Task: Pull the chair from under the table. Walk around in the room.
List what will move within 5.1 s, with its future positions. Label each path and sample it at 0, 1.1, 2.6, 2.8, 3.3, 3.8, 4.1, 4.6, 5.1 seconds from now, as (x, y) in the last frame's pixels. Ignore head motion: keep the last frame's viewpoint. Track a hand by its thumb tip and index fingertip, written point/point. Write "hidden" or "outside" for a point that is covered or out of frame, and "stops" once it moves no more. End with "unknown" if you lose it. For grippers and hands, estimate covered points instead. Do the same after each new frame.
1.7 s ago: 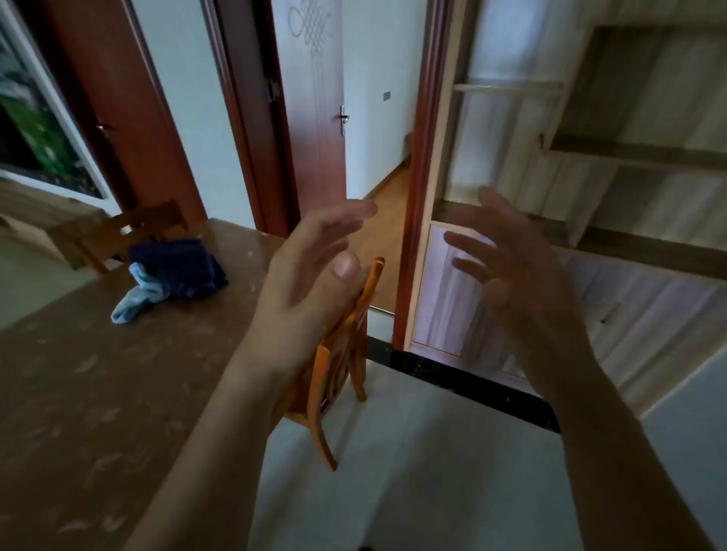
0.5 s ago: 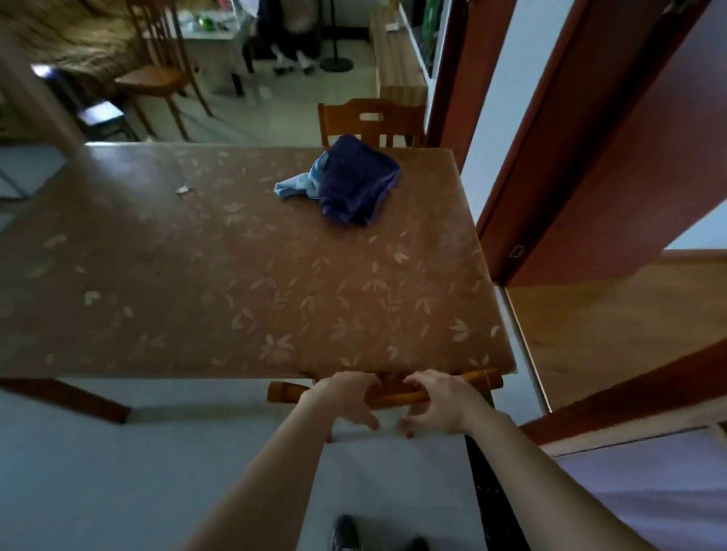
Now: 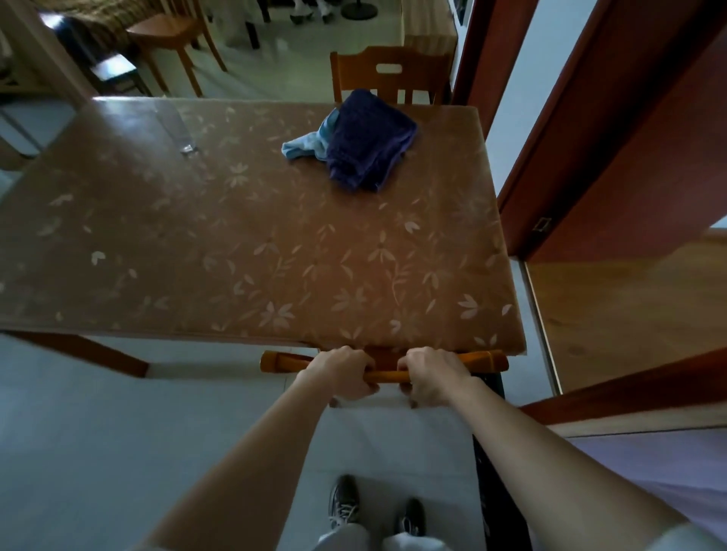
wooden dining chair with slatted back: (386, 368) (380, 400) outside outside outside outside stops
left hand: (376, 387)/(369, 385) (364, 451)/(349, 448) outside outside outside unknown
right hand: (403, 384)/(401, 380) (378, 447)/(387, 445) outside outside outside unknown

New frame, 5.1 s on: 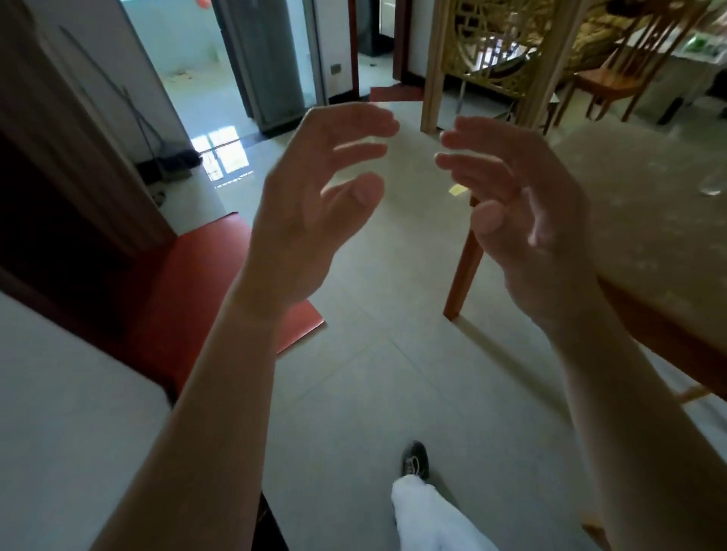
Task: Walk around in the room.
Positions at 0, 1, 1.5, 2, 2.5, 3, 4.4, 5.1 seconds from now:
left hand: (397, 147)/(382, 110) outside outside outside outside outside outside outside
right hand: (467, 183)/(461, 128) outside outside outside outside outside outside outside

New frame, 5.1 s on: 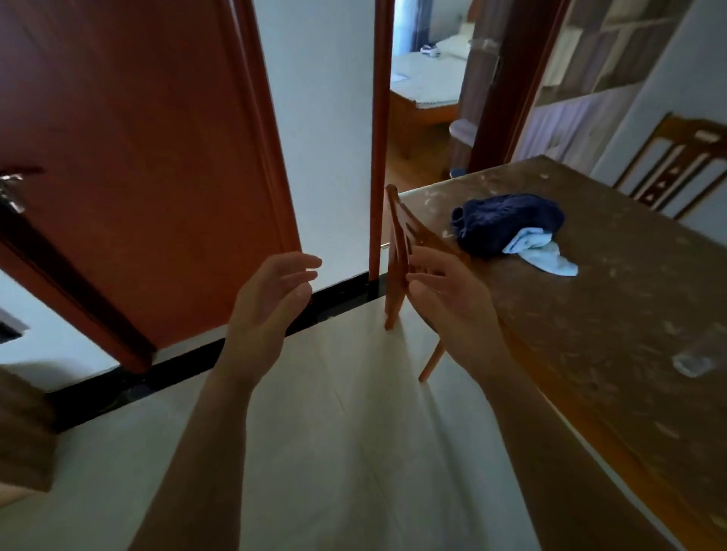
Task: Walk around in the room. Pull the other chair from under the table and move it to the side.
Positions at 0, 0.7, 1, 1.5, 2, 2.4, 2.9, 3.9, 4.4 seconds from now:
wooden dining chair with slatted back: (404, 261) (404, 261) (404, 261) (404, 261) (420, 246) (418, 245) (386, 254) (293, 309) (274, 294)
left hand: (308, 280)/(315, 261) (339, 144)/(348, 143) (365, 144)/(373, 147) (411, 152)/(419, 159) (407, 220)/(413, 220) (407, 223)/(417, 226) (369, 237)/(382, 241) (253, 309)/(264, 314) (277, 261)/(290, 277)
right hand: (410, 277)/(415, 255) (405, 181)/(412, 166) (421, 168)/(436, 166) (425, 161)/(445, 168) (416, 233)/(426, 236) (421, 233)/(423, 235) (378, 249)/(379, 252) (260, 328)/(268, 335) (290, 288)/(321, 298)

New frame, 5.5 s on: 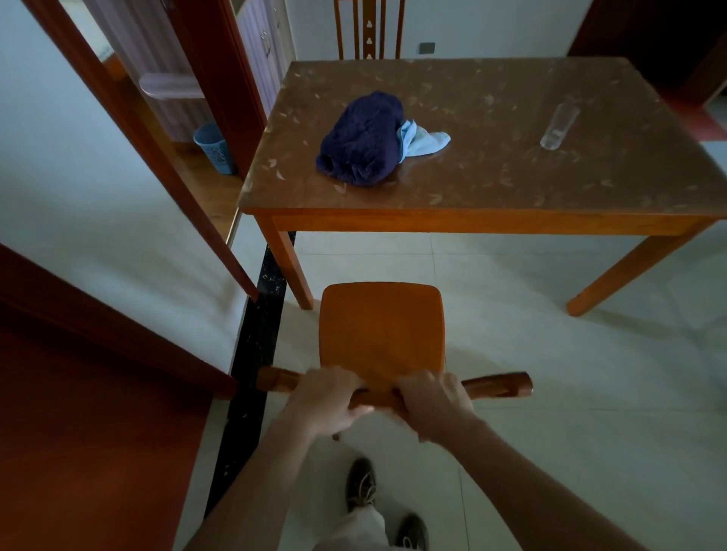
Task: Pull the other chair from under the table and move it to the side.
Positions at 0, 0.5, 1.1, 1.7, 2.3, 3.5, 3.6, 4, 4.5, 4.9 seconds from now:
wooden dining chair with slatted back: (382, 356) (377, 323) (508, 368) outside outside outside outside outside outside outside
left hand: (376, 403)/(367, 399) (382, 300)/(367, 302) (564, 301)/(578, 288) outside outside outside outside outside outside outside
right hand: (396, 399)/(398, 398) (386, 302)/(399, 304) (582, 313)/(591, 301) outside outside outside outside outside outside outside

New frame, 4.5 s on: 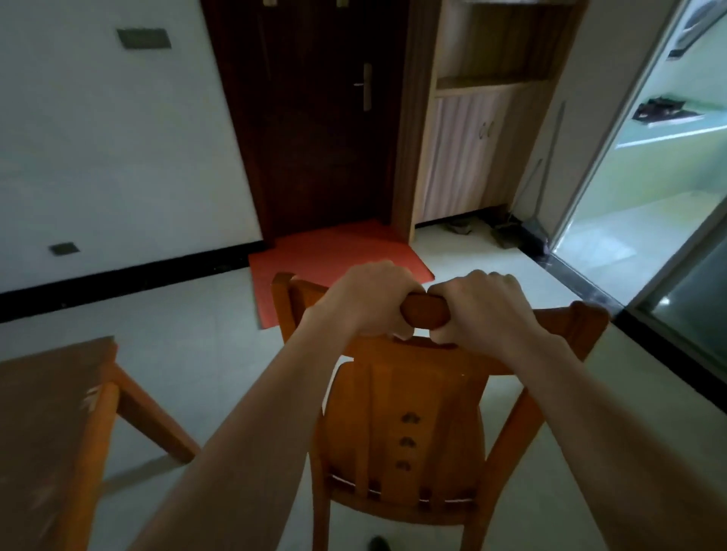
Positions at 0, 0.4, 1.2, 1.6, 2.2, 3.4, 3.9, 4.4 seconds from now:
wooden dining chair with slatted back: (407, 434) (363, 285) (275, 199) (210, 169) (132, 162) outside outside outside
left hand: (409, 329)/(418, 310) (354, 215)/(357, 205) (235, 162)/(230, 153) (168, 144)/(162, 130) (68, 147)/(48, 139) outside outside outside
right hand: (432, 330)/(429, 312) (358, 212)/(355, 196) (241, 160)/(228, 152) (173, 141)/(161, 135) (75, 138)/(60, 133) outside outside outside

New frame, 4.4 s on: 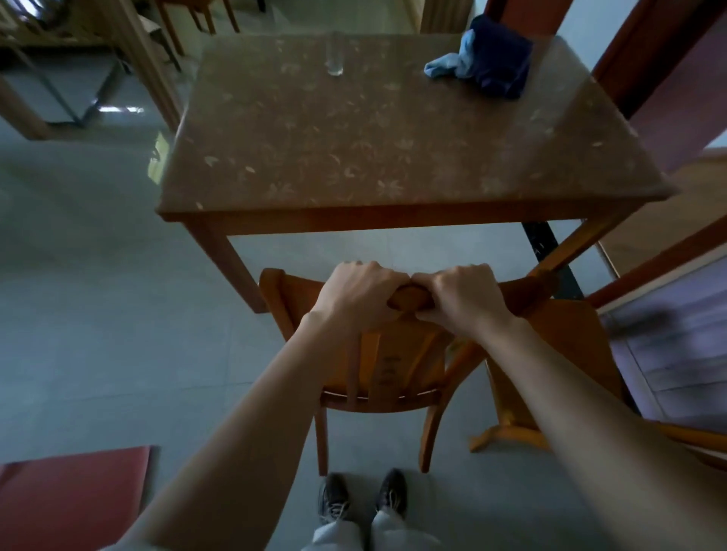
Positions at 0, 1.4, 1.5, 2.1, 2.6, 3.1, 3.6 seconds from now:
wooden dining chair with slatted back: (387, 369) (425, 484) (429, 477) (429, 466) (456, 459) (471, 464) (486, 478)
left hand: (408, 296)/(409, 283) outside (454, 537)/(453, 550) (339, 502)/(350, 503) (360, 492)/(378, 487) (385, 500)/(403, 497) (422, 477)/(419, 450)
right hand: (413, 314)/(409, 287) (469, 550)/outside (469, 538)/(468, 532) (565, 505)/(549, 480) (596, 509)/(578, 482) (625, 512)/(605, 492) (613, 535)/(600, 476)

